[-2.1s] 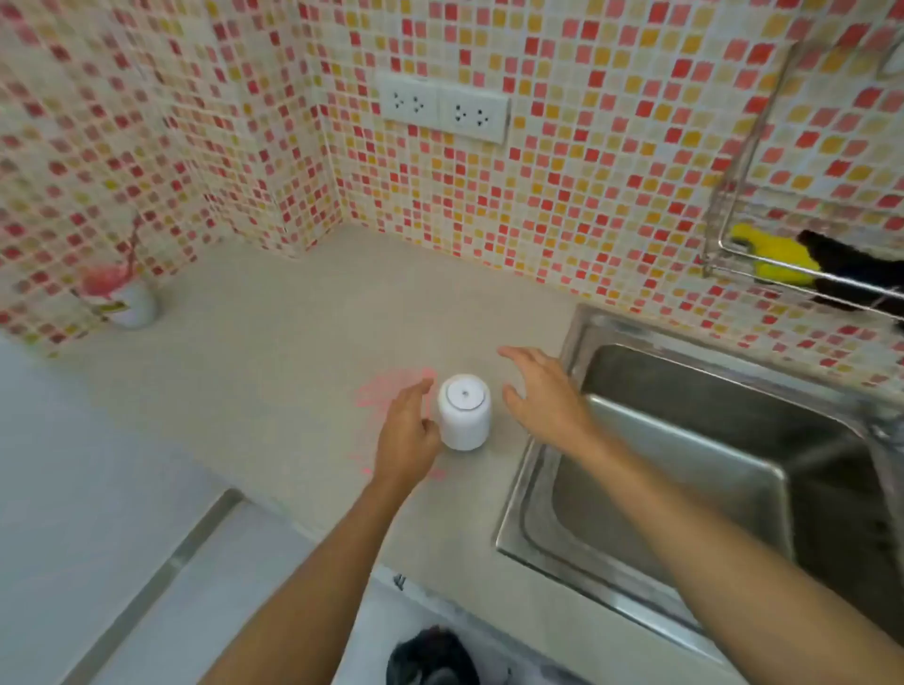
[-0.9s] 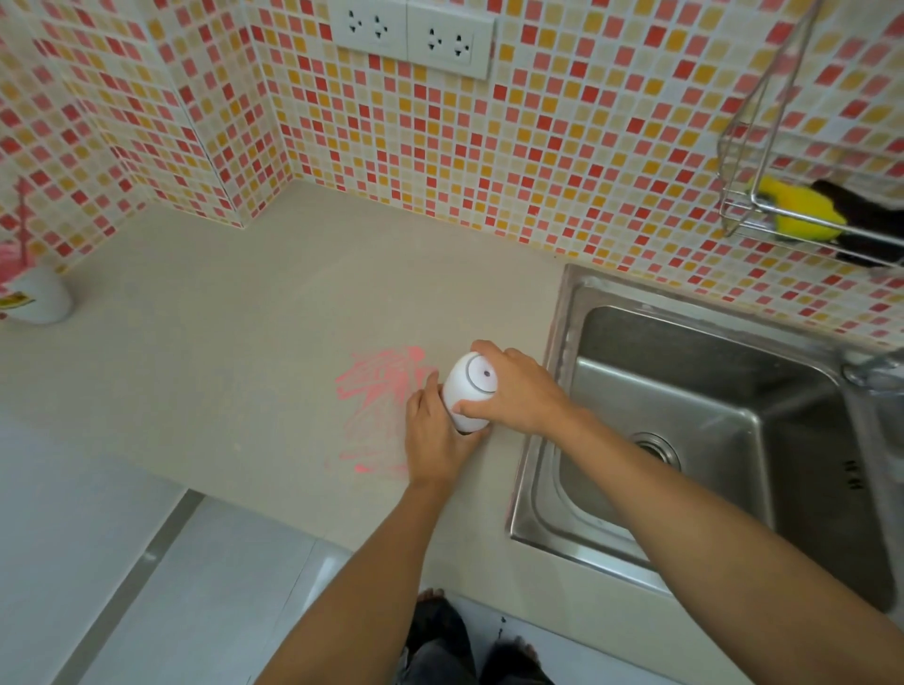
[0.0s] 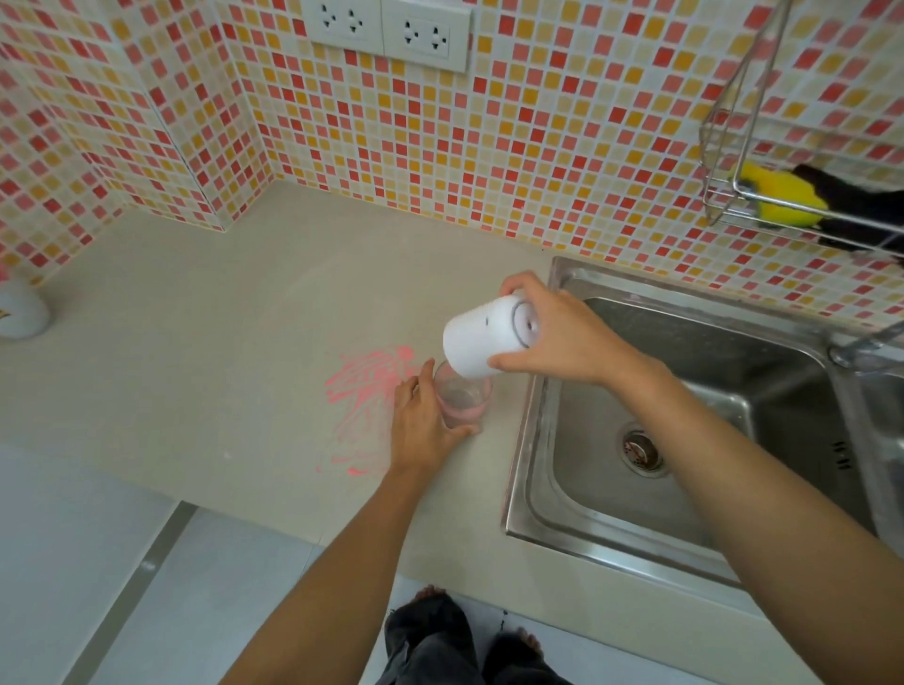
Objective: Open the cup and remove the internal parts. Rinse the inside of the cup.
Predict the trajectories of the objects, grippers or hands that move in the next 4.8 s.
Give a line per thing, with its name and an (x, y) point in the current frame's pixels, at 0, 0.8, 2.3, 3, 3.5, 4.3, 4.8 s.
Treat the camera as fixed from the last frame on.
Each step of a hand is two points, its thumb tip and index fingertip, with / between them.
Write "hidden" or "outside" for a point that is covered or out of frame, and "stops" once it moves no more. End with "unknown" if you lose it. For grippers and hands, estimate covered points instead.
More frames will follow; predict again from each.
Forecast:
white cylindrical cup cover: (490, 336) (493, 363) stops
clear plastic cup: (462, 394) (441, 393) (640, 447) (811, 395) (881, 384) outside (896, 379)
left hand: (478, 429)/(428, 360) (467, 421)/(424, 374) (580, 458)/(644, 425) (816, 419)/(797, 365) outside/(868, 362) outside/(896, 360) outside/(894, 355)
right hand: (492, 363)/(503, 297) (477, 404)/(500, 344) (696, 522)/(741, 496) (884, 405)/outside (852, 388)/(854, 354) (845, 381)/(841, 363) outside/(897, 362)

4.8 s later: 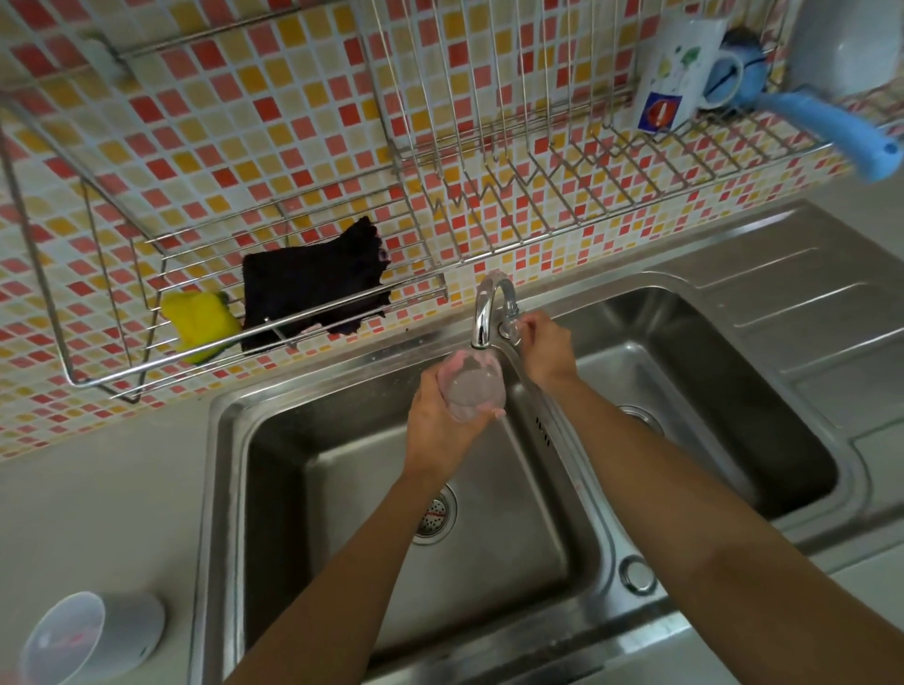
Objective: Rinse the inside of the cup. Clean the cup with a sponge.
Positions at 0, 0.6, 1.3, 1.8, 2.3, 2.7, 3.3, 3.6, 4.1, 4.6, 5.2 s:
clear plastic cup: (472, 386) (461, 400) (442, 483) (426, 487) (391, 500) (313, 519) (217, 498) (213, 503) (278, 470) (314, 463) (312, 459)
yellow sponge: (201, 323) (201, 323) (201, 323) (201, 323) (201, 323) (201, 323) (170, 316) (151, 271) (302, 460) (340, 461) (339, 477)
left hand: (504, 413)/(460, 363) (493, 430)/(444, 380) (442, 513)/(425, 458) (402, 506)/(416, 457) (378, 537)/(371, 475) (327, 547)/(286, 496) (234, 531)/(179, 476) (228, 536)/(179, 482) (278, 505)/(251, 434) (311, 498)/(294, 434) (317, 498)/(304, 426)
right hand: (525, 323)/(523, 325) (529, 384)/(542, 357) (553, 437)/(554, 409) (555, 442)/(554, 409) (552, 439)/(553, 406) (409, 462)/(416, 456) (140, 340)/(187, 336) (141, 301)/(124, 254) (304, 493)/(275, 466) (369, 484)/(326, 480) (358, 509)/(329, 499)

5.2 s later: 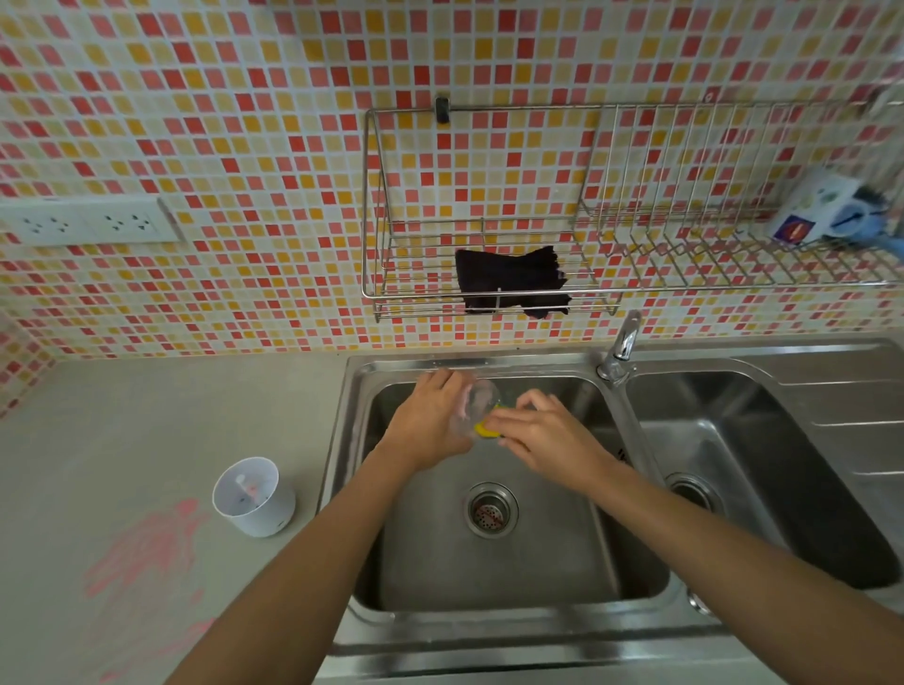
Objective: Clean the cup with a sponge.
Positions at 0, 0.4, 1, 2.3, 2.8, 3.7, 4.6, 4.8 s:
yellow sponge: (489, 425) (483, 415) (480, 426) (481, 414) (478, 410) (482, 411) (477, 391) (487, 436)
left hand: (473, 434)/(476, 378) (490, 433)/(462, 367) (473, 436)/(477, 380) (474, 432)/(473, 369) (463, 438)/(474, 377) (474, 436)/(469, 363) (474, 420)/(478, 357) (468, 424)/(471, 360)
right hand: (504, 450)/(487, 435) (494, 418)/(472, 410) (497, 434)/(472, 424) (499, 433)/(468, 421) (503, 436)/(469, 425) (496, 431)/(479, 420) (491, 418)/(471, 400) (473, 418)/(457, 409)

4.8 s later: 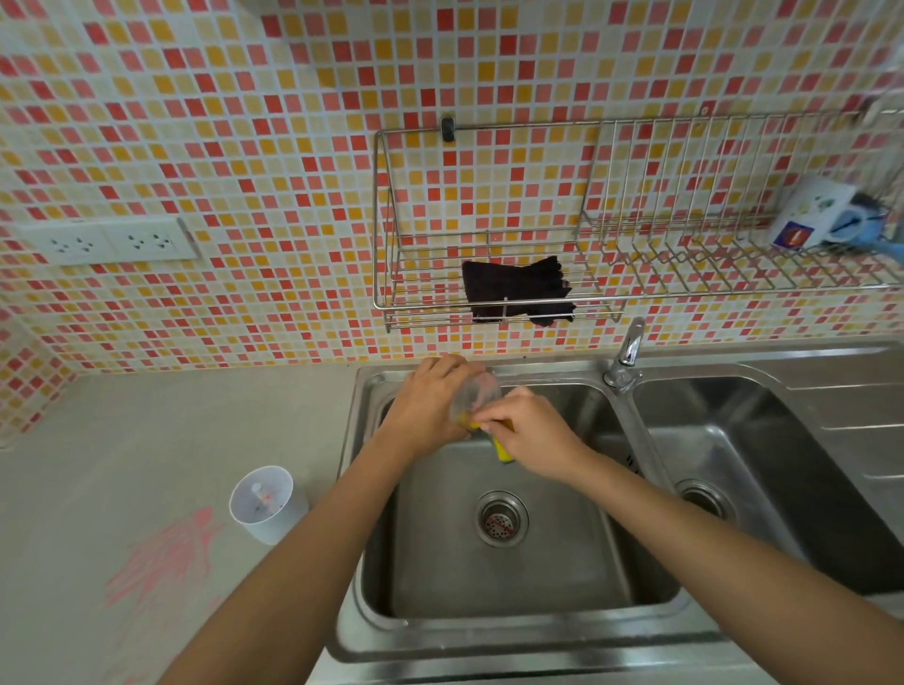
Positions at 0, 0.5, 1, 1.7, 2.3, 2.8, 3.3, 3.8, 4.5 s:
yellow sponge: (497, 442) (491, 399) (490, 414) (492, 400) (492, 402) (492, 423) (492, 410) (496, 395) (491, 410)
left hand: (478, 430)/(480, 368) (486, 434)/(490, 374) (489, 434)/(491, 374) (497, 430)/(469, 360) (481, 431)/(481, 365) (478, 434)/(485, 372) (498, 439)/(475, 366) (485, 433)/(489, 368) (484, 428)/(482, 363)
right hand: (483, 424)/(467, 416) (508, 439)/(493, 427) (495, 424)/(479, 421) (507, 421)/(485, 400) (510, 423)/(484, 409) (509, 434)/(483, 421) (507, 431)/(490, 416) (518, 428)/(492, 410) (506, 432)/(490, 420)

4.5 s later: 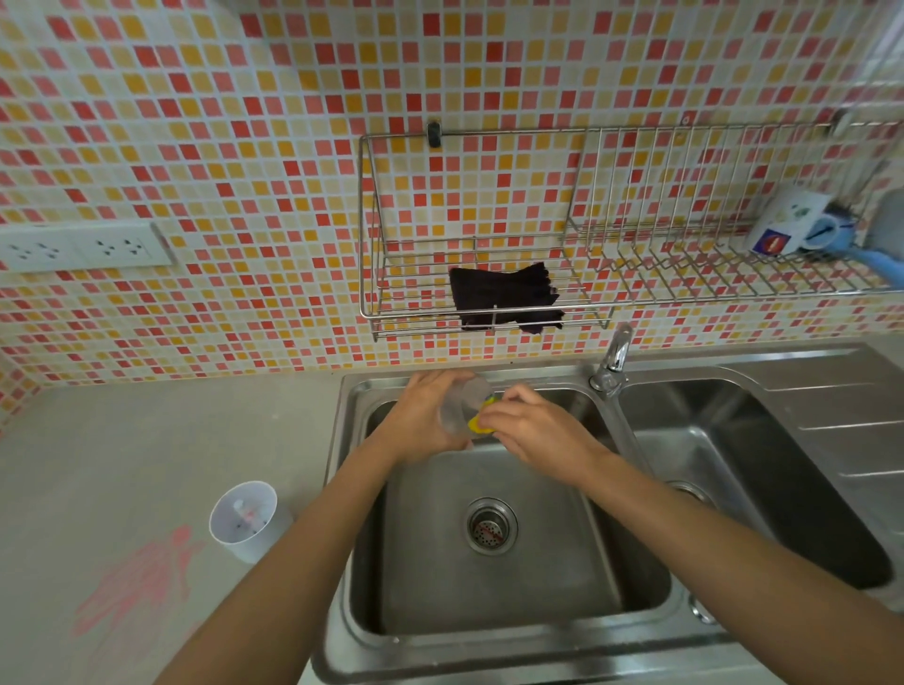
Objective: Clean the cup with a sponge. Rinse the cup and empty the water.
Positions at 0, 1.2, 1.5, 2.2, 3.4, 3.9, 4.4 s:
clear plastic cup: (463, 407) (457, 403) (444, 408) (404, 395) (586, 402) (614, 401) (610, 423)
yellow sponge: (482, 419) (475, 405) (490, 415) (420, 301) (430, 302) stops
left hand: (474, 438)/(472, 371) (465, 442)/(459, 372) (457, 446)/(443, 374) (423, 426)/(400, 361) (605, 433)/(580, 375) (633, 428)/(610, 388) (636, 443)/(603, 404)
right hand: (497, 442)/(480, 430) (493, 424)/(470, 411) (500, 408)/(480, 397) (429, 285)/(424, 300) (610, 410)/(590, 394) (608, 405)/(593, 389) (619, 416)/(589, 389)

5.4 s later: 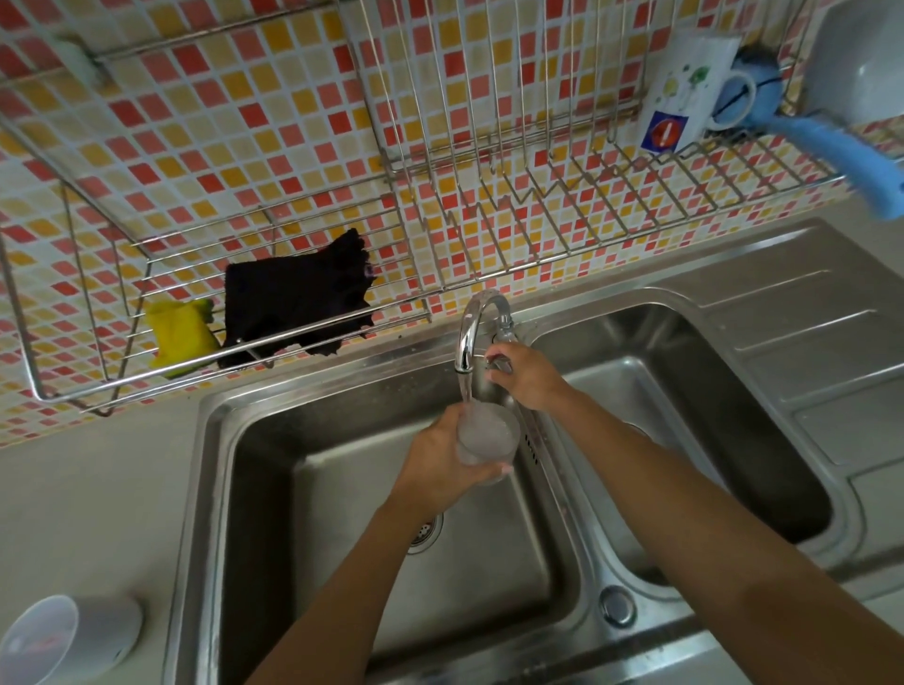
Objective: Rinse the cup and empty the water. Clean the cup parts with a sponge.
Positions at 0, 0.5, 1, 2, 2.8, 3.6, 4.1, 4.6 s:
clear plastic cup: (486, 436) (477, 417) (427, 437) (336, 537) (334, 533) (205, 629) outside outside
left hand: (513, 468)/(478, 407) (501, 454)/(468, 390) (447, 477)/(408, 416) (358, 594)/(381, 539) (349, 606)/(383, 547) (230, 661)/(152, 625) outside outside
right hand: (486, 374)/(488, 363) (513, 342)/(512, 346) (524, 368)/(520, 367) (476, 582)/(490, 536) (475, 585)/(488, 538) (421, 590)/(423, 565) (290, 594)/(292, 574) (126, 629)/(136, 588)

